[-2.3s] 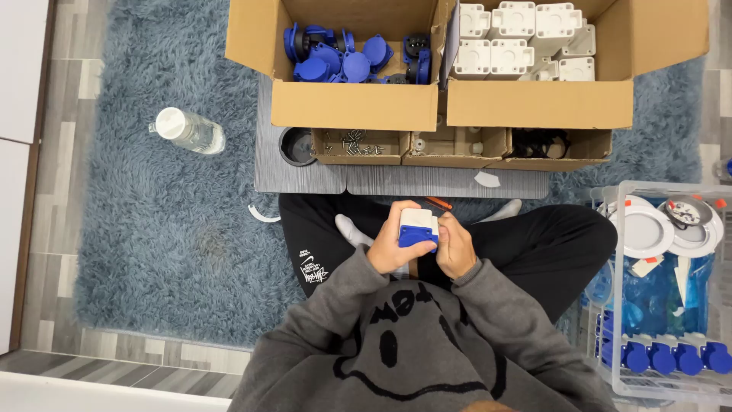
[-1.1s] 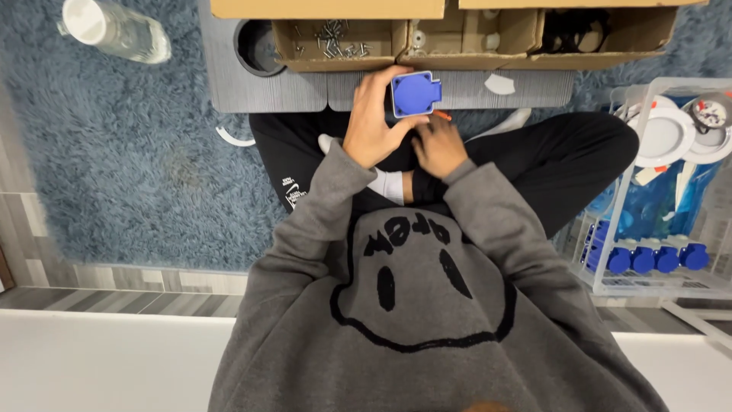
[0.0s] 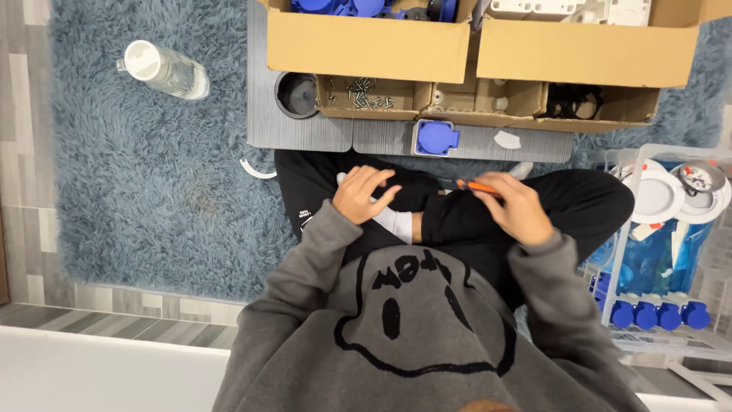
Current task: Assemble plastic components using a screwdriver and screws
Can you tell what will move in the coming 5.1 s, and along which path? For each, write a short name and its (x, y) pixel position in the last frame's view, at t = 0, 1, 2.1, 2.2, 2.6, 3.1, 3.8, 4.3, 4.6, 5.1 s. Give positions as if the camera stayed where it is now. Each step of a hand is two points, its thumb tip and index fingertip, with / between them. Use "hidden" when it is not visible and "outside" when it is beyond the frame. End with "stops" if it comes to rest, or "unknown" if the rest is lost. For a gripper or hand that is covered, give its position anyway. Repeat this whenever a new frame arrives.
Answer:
orange-handled screwdriver: (467, 184) (458, 129) (470, 120) (488, 126) (518, 157) (515, 161) (524, 171) (569, 126) (538, 99) (508, 96)
small metal screw: hidden hidden (381, 91) (387, 95) (388, 125) (393, 134) (411, 155) (456, 136) (458, 127) (454, 123)
left hand: (398, 188)/(395, 171) (386, 177)/(378, 166) (385, 170)/(379, 161) (376, 163)/(371, 163) (390, 143)/(381, 111) (386, 138)/(387, 132) (401, 154)/(409, 152) (448, 161)/(435, 131) (461, 160)/(440, 137) (457, 154)/(441, 131)
right hand: (476, 193)/(474, 181) (524, 158)/(557, 148) (518, 137)/(543, 128) (541, 140)/(568, 131) (577, 171)/(607, 160) (576, 170)/(604, 160) (574, 181)/(623, 158) (664, 117)/(630, 81) (603, 89)/(675, 52) (543, 84)/(575, 31)

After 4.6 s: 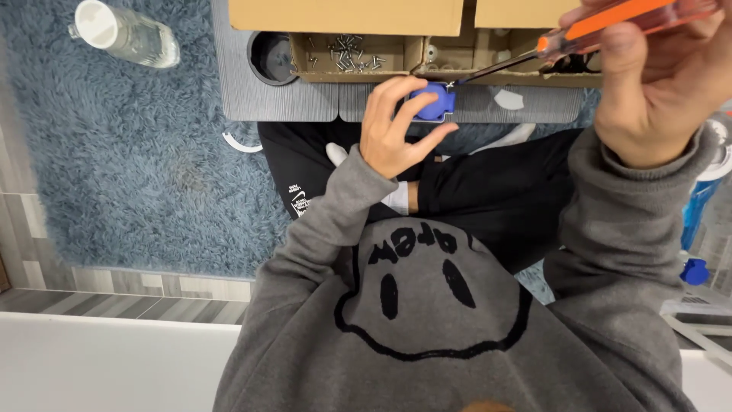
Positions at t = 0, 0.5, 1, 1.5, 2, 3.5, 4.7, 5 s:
orange-handled screwdriver: (547, 46) (508, 46) (497, 40) (497, 54) (484, 56) (487, 52) (479, 63) (483, 65)
right hand: (625, 30)/outside (553, 26)/outside (483, 33)/outside (535, 48)/outside (440, 70)/outside (441, 53)/outside (495, 75)/outside (443, 64)/outside

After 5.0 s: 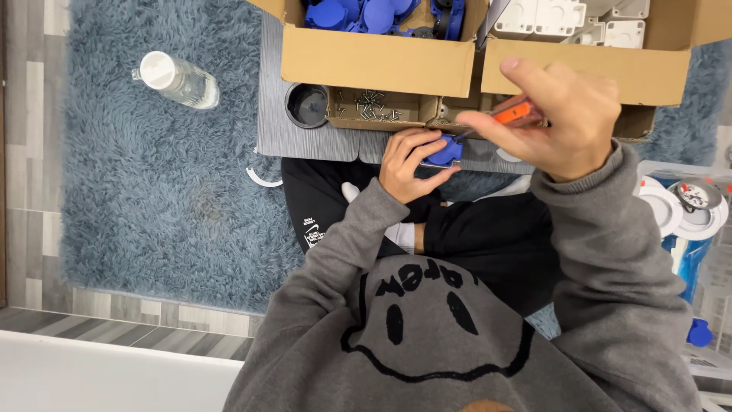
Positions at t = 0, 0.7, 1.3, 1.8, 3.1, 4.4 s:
right hand: (458, 118)/(510, 63) (473, 105)/(514, 63) (493, 129)/(502, 76) (488, 123)/(497, 79) (481, 127)/(512, 77) (509, 133)/(508, 78)

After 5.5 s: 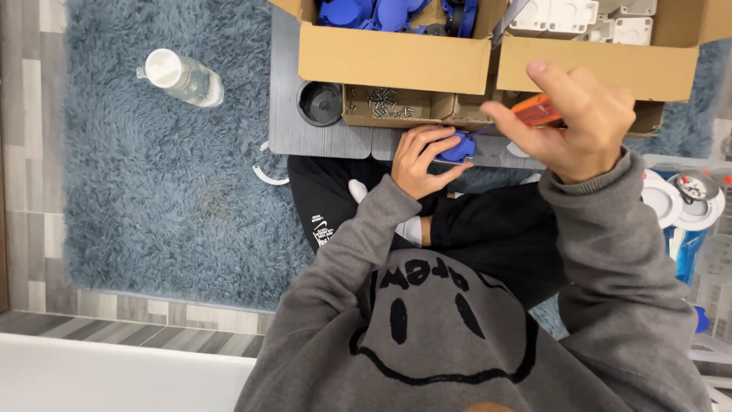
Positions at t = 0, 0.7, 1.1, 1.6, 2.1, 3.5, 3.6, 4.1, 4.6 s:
orange-handled screwdriver: (512, 116) (508, 115) (530, 117) (453, 99) (489, 116) (558, 167) (559, 169) (569, 169) (577, 152)
small metal screw: hidden hidden hidden hidden (410, 90) (439, 146) (440, 150) (452, 172) (478, 154)
left hand: (471, 160)/(457, 138) (471, 160)/(456, 140) (469, 160)/(454, 139) (465, 158)/(459, 137) (473, 164)/(460, 136) (432, 149)/(434, 142) (429, 152)/(436, 148) (439, 172)/(448, 177) (467, 170)/(457, 141)
right hand: (483, 104)/(538, 65) (497, 112)/(545, 69) (574, 123)/(579, 101) (454, 114)/(489, 103) (510, 130)/(553, 128) (605, 182)/(647, 173) (606, 184)/(650, 171) (617, 168)/(695, 137) (624, 150)/(652, 132)

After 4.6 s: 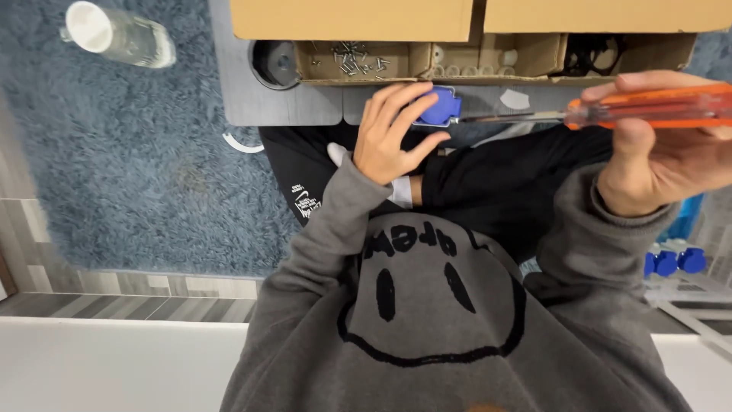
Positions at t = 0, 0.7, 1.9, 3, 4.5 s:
orange-handled screwdriver: (575, 114) (520, 115) (497, 118) (500, 120) (491, 116)
right hand: (636, 110)/(676, 86) (564, 133)/(640, 88) (495, 122)/(547, 69) (495, 136)/(518, 79) (458, 124)/(519, 67)

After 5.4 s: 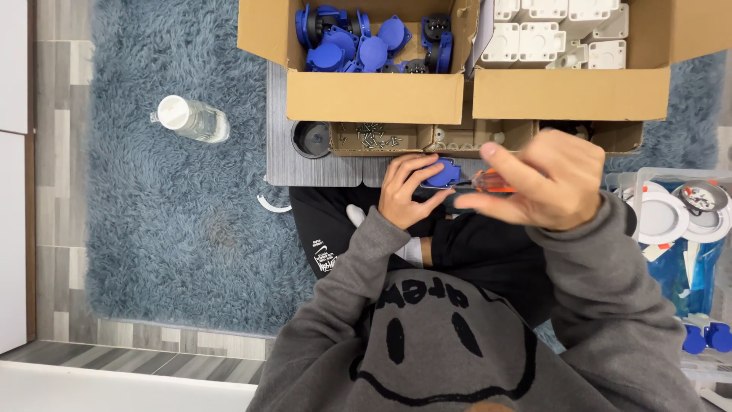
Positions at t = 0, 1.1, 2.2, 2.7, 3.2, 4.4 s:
right hand: (456, 199)/(487, 146) (510, 195)/(487, 156) (466, 185)/(482, 150) (511, 200)/(487, 163) (467, 202)/(477, 160) (487, 197)/(492, 162)

